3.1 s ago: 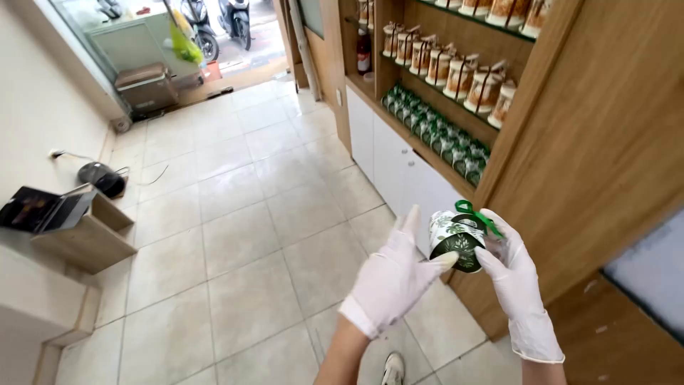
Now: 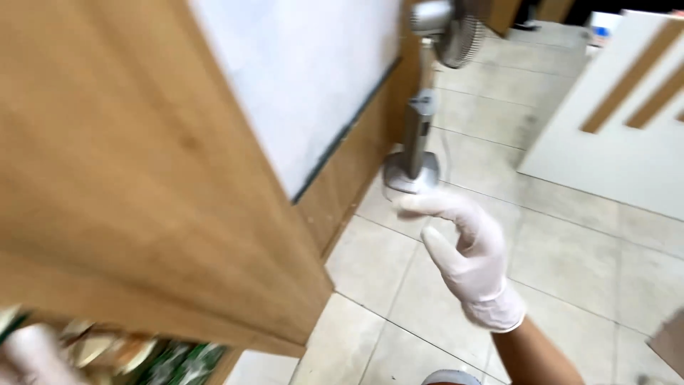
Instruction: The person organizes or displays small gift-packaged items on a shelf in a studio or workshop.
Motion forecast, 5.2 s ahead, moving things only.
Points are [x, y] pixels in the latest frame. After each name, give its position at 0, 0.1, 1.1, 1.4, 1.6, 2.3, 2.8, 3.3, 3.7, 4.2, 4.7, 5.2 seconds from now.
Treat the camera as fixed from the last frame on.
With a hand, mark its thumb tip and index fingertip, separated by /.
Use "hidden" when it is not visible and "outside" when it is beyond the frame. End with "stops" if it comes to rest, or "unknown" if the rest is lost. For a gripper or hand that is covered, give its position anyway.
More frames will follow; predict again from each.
right hand: [419, 230]/[410, 210] [482, 240]/[467, 238] [664, 129]/[645, 135] [654, 104]/[637, 111] [659, 42]/[643, 50] outside outside outside outside outside outside outside

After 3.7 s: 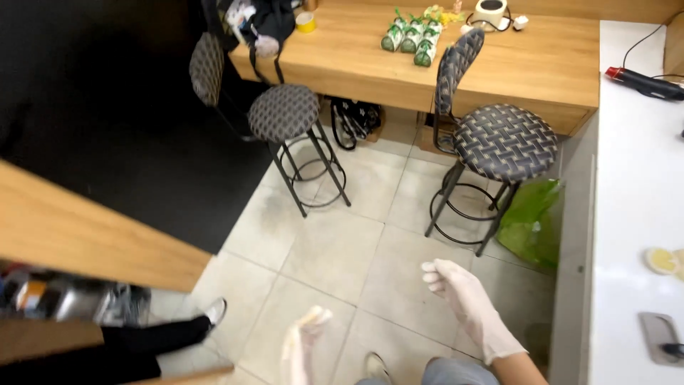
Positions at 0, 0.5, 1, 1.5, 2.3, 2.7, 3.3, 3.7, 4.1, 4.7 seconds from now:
green and white gift box with ribbon: [424, 53] [424, 53] [424, 53] [424, 53] [429, 50] [424, 15] [480, 50] [544, 272] outside outside
left hand: [298, 329]/[319, 315] [344, 206]/[352, 204] [367, 84]/[368, 78] [406, 43]/[410, 31] [422, 56]/[432, 40] [423, 19]/[422, 3] [464, 45]/[493, 11] [532, 251]/[593, 248] outside outside
right hand: [443, 265]/[429, 270] [431, 153]/[421, 157] [444, 55]/[434, 59] [460, 16]/[452, 18] [469, 52]/[463, 54] [471, 77]/[466, 79] [456, 272]/[455, 265] [510, 353]/[534, 362] outside outside

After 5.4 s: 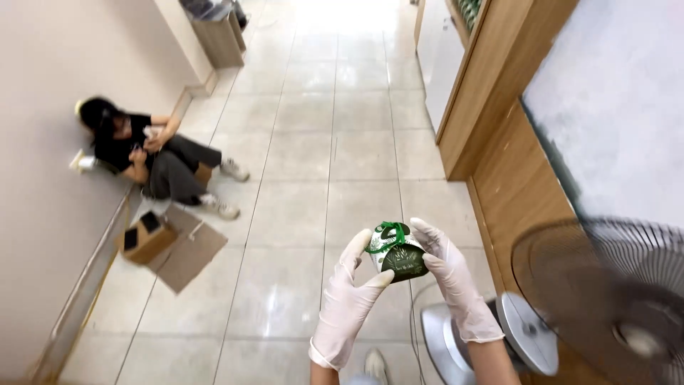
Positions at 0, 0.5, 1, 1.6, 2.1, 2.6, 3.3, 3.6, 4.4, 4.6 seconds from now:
green and white gift box with ribbon: [398, 252] [363, 120] [334, 87] [363, 8] outside outside outside stops
left hand: [388, 275]/[363, 231] [361, 138]/[336, 118] [340, 112]/[329, 98] [355, 21]/[357, 15] outside outside outside outside outside outside
right hand: [421, 257]/[413, 224] [381, 112]/[370, 111] [343, 67]/[335, 67] [369, 7]/[371, 4] outside outside outside outside outside outside

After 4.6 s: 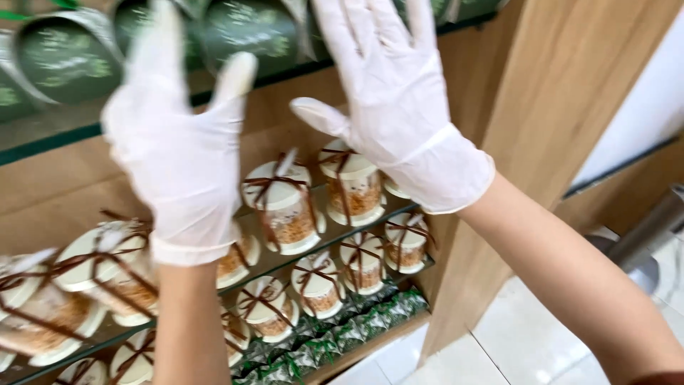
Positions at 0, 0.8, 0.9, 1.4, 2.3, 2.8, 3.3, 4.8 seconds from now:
left hand: [249, 76]/[183, 35] [661, 264]/[666, 249] outside outside outside outside outside outside
right hand: [296, 104]/outside outside outside outside outside outside outside outside

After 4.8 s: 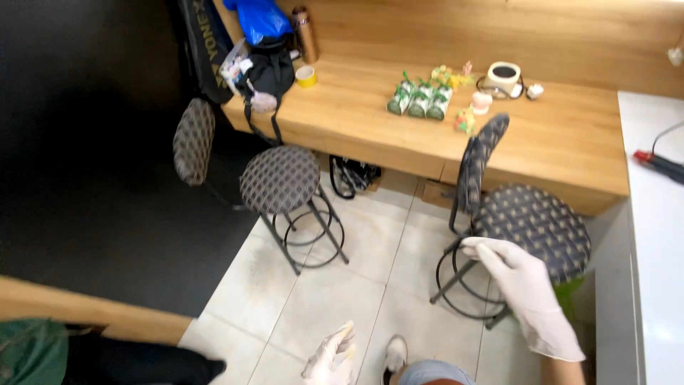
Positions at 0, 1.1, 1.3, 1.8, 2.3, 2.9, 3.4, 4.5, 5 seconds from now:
green and white gift box with ribbon: [398, 104] [398, 104] [398, 104] [398, 104] [400, 101] [389, 103] [459, 132] outside hidden
left hand: [346, 349]/[346, 328] [368, 116]/[368, 106] [384, 105]/[386, 88] [391, 111]/[403, 91] [395, 111]/[398, 94] [382, 107]/[383, 95] [440, 125]/[463, 107] outside unknown
right hand: [480, 249]/[470, 244] [482, 90]/[472, 93] [484, 103]/[475, 105] [498, 130]/[488, 133] [488, 119]/[479, 121] [467, 114]/[463, 119] [475, 229]/[475, 223] outside unknown

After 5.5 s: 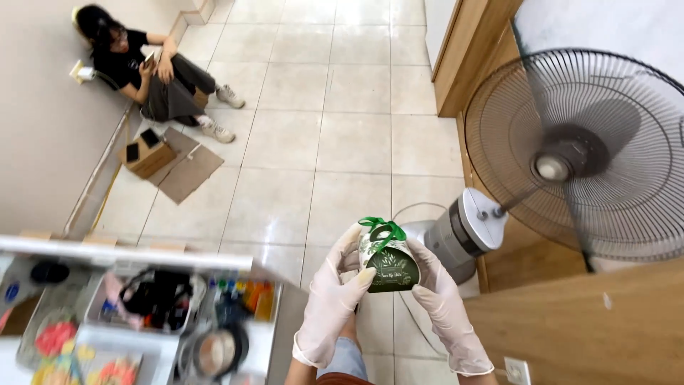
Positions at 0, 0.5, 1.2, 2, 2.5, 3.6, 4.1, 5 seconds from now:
green and white gift box with ribbon: [389, 260] [333, 37] outside outside outside outside outside outside
left hand: [370, 271]/[356, 228] [323, 39]/[292, 19] outside outside outside outside outside outside
right hand: [411, 283]/[409, 238] [347, 36]/[355, 23] outside outside outside outside unknown

